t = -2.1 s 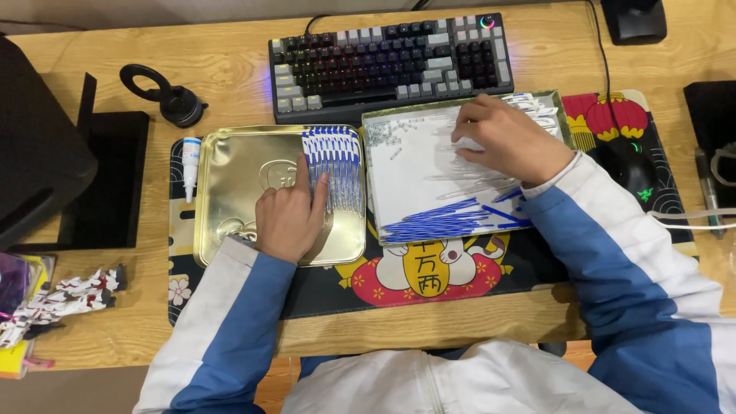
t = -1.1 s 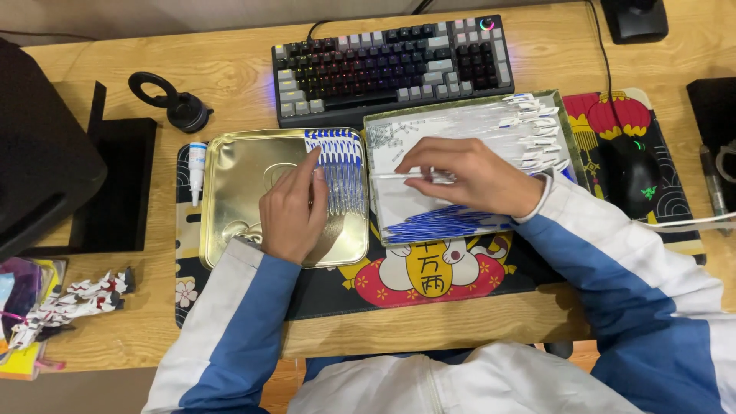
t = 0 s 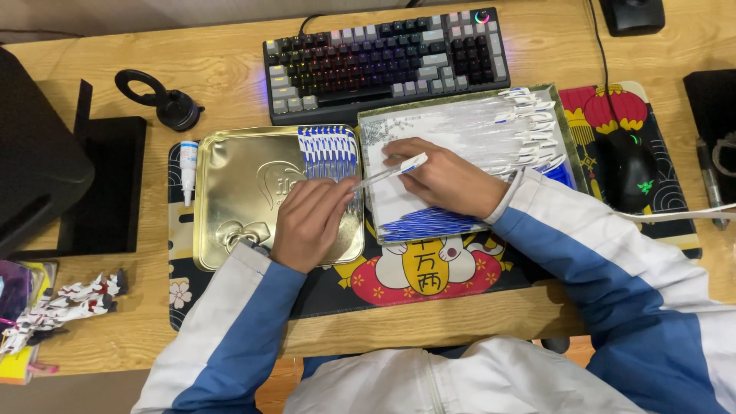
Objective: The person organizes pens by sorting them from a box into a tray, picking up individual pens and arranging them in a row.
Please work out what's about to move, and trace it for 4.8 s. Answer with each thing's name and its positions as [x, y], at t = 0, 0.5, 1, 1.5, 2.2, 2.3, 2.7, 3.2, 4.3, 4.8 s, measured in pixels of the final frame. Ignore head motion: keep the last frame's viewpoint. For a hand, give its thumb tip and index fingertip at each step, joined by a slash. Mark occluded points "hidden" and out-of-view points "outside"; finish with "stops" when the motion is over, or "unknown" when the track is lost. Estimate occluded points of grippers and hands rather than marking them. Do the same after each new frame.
clear pen barrel with white clip: [389, 174] [390, 176] [390, 175] [389, 174] [381, 167] [375, 162] [371, 158] [375, 167] stops
left hand: [349, 195]/[357, 179] [353, 198]/[361, 183] [353, 196]/[361, 183] [353, 197]/[359, 181] [346, 192]/[354, 177] [341, 188]/[347, 173] [334, 186]/[341, 171] [343, 193]/[351, 177] [338, 187]/[345, 175] [339, 190]/[345, 179]
right hand: [403, 174]/[394, 170] [410, 175]/[396, 168] [404, 178]/[397, 178] [399, 174]/[402, 176] [406, 166]/[395, 150] [407, 149]/[400, 136] [412, 134]/[411, 127] [411, 139]/[409, 136] [406, 157]/[403, 154] [427, 158]/[440, 172]

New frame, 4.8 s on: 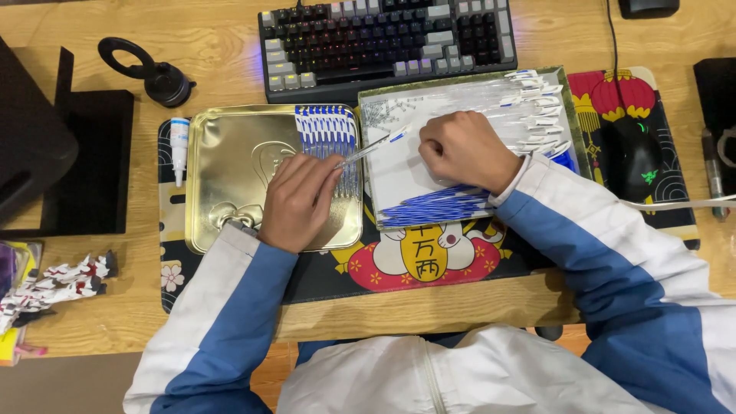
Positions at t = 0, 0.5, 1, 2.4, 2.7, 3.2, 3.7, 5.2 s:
clear pen barrel with white clip: [370, 148] [371, 148] [372, 147] [378, 154] [374, 154] [351, 155] [361, 162] [374, 166]
thin blue ink refill: hidden hidden [430, 195] [473, 109] [455, 114] [348, 158] [357, 163] [368, 169]
blue pen plunger: hidden hidden hidden hidden hidden hidden [504, 187] [479, 158]
left hand: [337, 172]/[344, 160] [337, 172]/[344, 160] [338, 172]/[345, 160] [336, 176]/[347, 161] [337, 180]/[349, 163] [338, 180]/[340, 168] [341, 180]/[344, 167] [349, 185]/[350, 171]
right hand: [428, 140]/[442, 156] [415, 144]/[423, 150] [421, 204]/[421, 198] [434, 135]/[416, 135] [455, 180]/[426, 150] [504, 200]/[501, 188] [506, 199]/[509, 189] [489, 168]/[474, 155]

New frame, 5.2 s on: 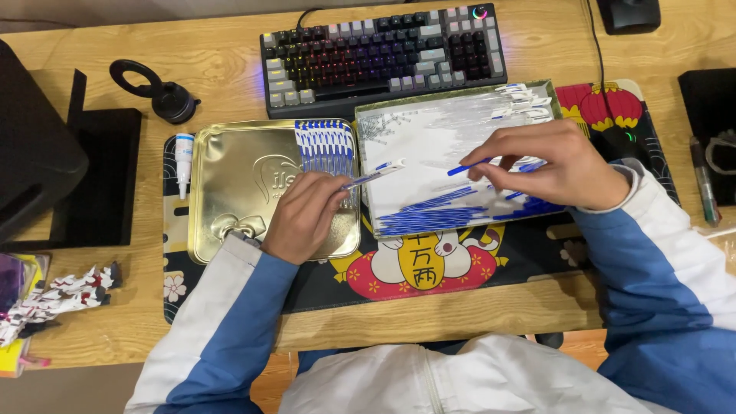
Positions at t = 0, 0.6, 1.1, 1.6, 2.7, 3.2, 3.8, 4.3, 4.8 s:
clear pen barrel with white clip: [370, 177] [378, 179] [383, 181] [389, 182] [391, 189] [390, 188] [391, 197] [390, 197] [394, 205]
thin blue ink refill: [365, 179] [371, 181] [375, 184] [378, 184] [380, 190] [380, 190] [380, 198] [380, 198] [383, 204]
blue pen plunger: [468, 167] [462, 163] [490, 145] [464, 165] [463, 176] [460, 174] [458, 194] [458, 194] [447, 205]
left hand: [346, 195]/[348, 181] [350, 198]/[353, 185] [349, 197]/[357, 186] [349, 199]/[359, 186] [351, 200]/[363, 186] [351, 200]/[364, 185] [355, 203]/[367, 191] stops
right hand: [477, 176]/[463, 164] [478, 160]/[453, 159] [492, 140]/[478, 122] [448, 173]/[438, 167] [443, 184]/[431, 179] [443, 182]/[431, 178] [431, 201]/[428, 196] [455, 226]/[415, 192] [456, 219]/[421, 206]

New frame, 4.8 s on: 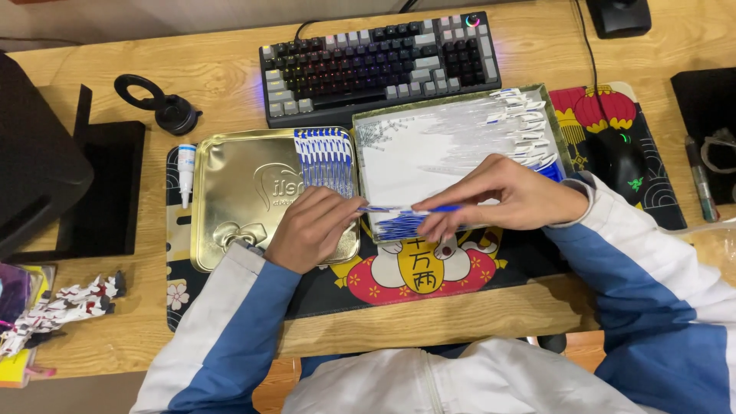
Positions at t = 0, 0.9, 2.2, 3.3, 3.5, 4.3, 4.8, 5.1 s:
clear pen barrel with white clip: [391, 210] [394, 199] [403, 210] [261, 167] [253, 163] [291, 160] stops
blue pen plunger: [442, 209] [437, 186] [444, 203] [254, 141] [252, 142] [291, 136] stops
left hand: [356, 212]/[365, 201] [353, 210]/[363, 198] [366, 220]/[374, 207] [297, 191]/[273, 161] [289, 179]/[265, 153] [313, 186]/[316, 166] [316, 190]/[324, 170] [310, 187]/[315, 164]
right hand: [450, 223]/[415, 210] [443, 190]/[415, 177] [416, 213]/[402, 204] [426, 190]/[395, 172] [425, 189]/[398, 184] [435, 174]/[410, 175] [456, 135]/[454, 133] [468, 140]/[470, 125]

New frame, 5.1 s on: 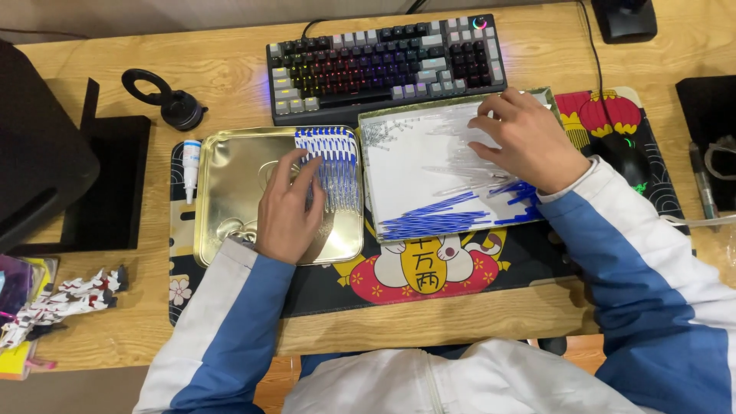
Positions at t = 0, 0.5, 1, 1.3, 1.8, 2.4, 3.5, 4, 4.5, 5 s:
clear pen barrel with white clip: hidden [485, 129] [401, 187] [389, 199] [382, 170] [383, 169] [383, 169] [382, 166] [377, 166] [370, 158]
left hand: [315, 183]/[320, 161] [314, 184]/[322, 164] [353, 201]/[367, 179] [354, 203]/[369, 187] [325, 186]/[337, 169] [331, 187]/[341, 166] [335, 188]/[344, 171] [335, 188]/[343, 171] [330, 187]/[339, 170] [323, 183]/[330, 164]
right hand: [474, 140]/[476, 124] [476, 132]/[475, 124] [399, 192]/[394, 189] [382, 204]/[368, 195] [404, 153]/[392, 142] [394, 185]/[379, 151] [402, 170]/[404, 171] [408, 184]/[419, 177] [415, 128]/[412, 107] [412, 140]/[412, 132]

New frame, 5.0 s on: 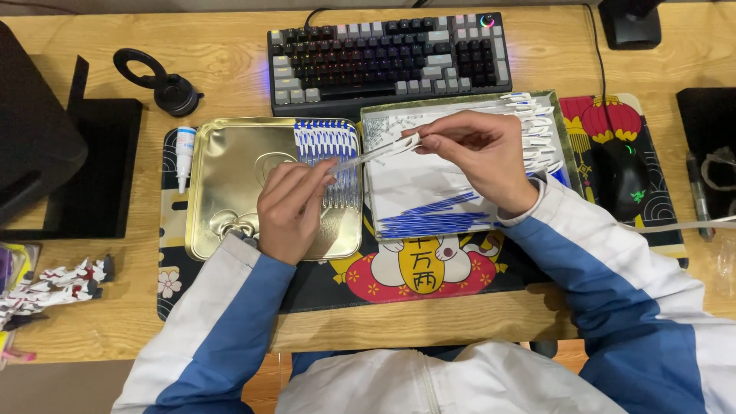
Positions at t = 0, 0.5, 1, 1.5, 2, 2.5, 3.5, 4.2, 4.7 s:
clear pen barrel with white clip: [375, 154] [379, 157] [378, 160] [379, 161] [372, 163] [377, 161] [381, 162] [383, 170] [373, 173]
thin blue ink refill: hidden hidden hidden hidden hidden hidden [532, 125] [478, 140] [368, 175]
left hand: [324, 178]/[333, 158] [330, 182]/[339, 164] [329, 180]/[337, 163] [337, 181]/[346, 162] [339, 189]/[352, 171] [342, 189]/[354, 168] [339, 188]/[355, 168] [341, 193]/[359, 173] [343, 193]/[355, 175]
right hand: [420, 138]/[419, 130] [437, 128]/[433, 122] [430, 134]/[429, 127] [417, 148]/[415, 137] [401, 195]/[391, 186] [414, 222]/[418, 218] [479, 142]/[464, 147] [436, 172]/[415, 153] [518, 206]/[514, 195]

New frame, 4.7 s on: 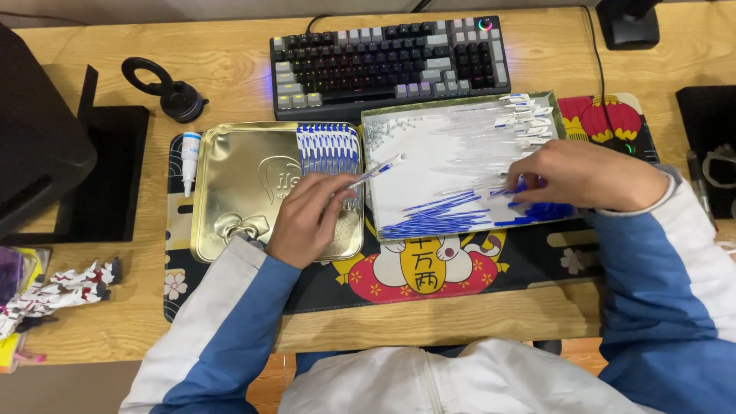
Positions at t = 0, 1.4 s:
clear pen barrel with white clip: [373, 174] [388, 178]
blue pen plunger: [520, 187] [478, 178]
right hand: [518, 205]/[513, 195] [479, 194]/[454, 168]

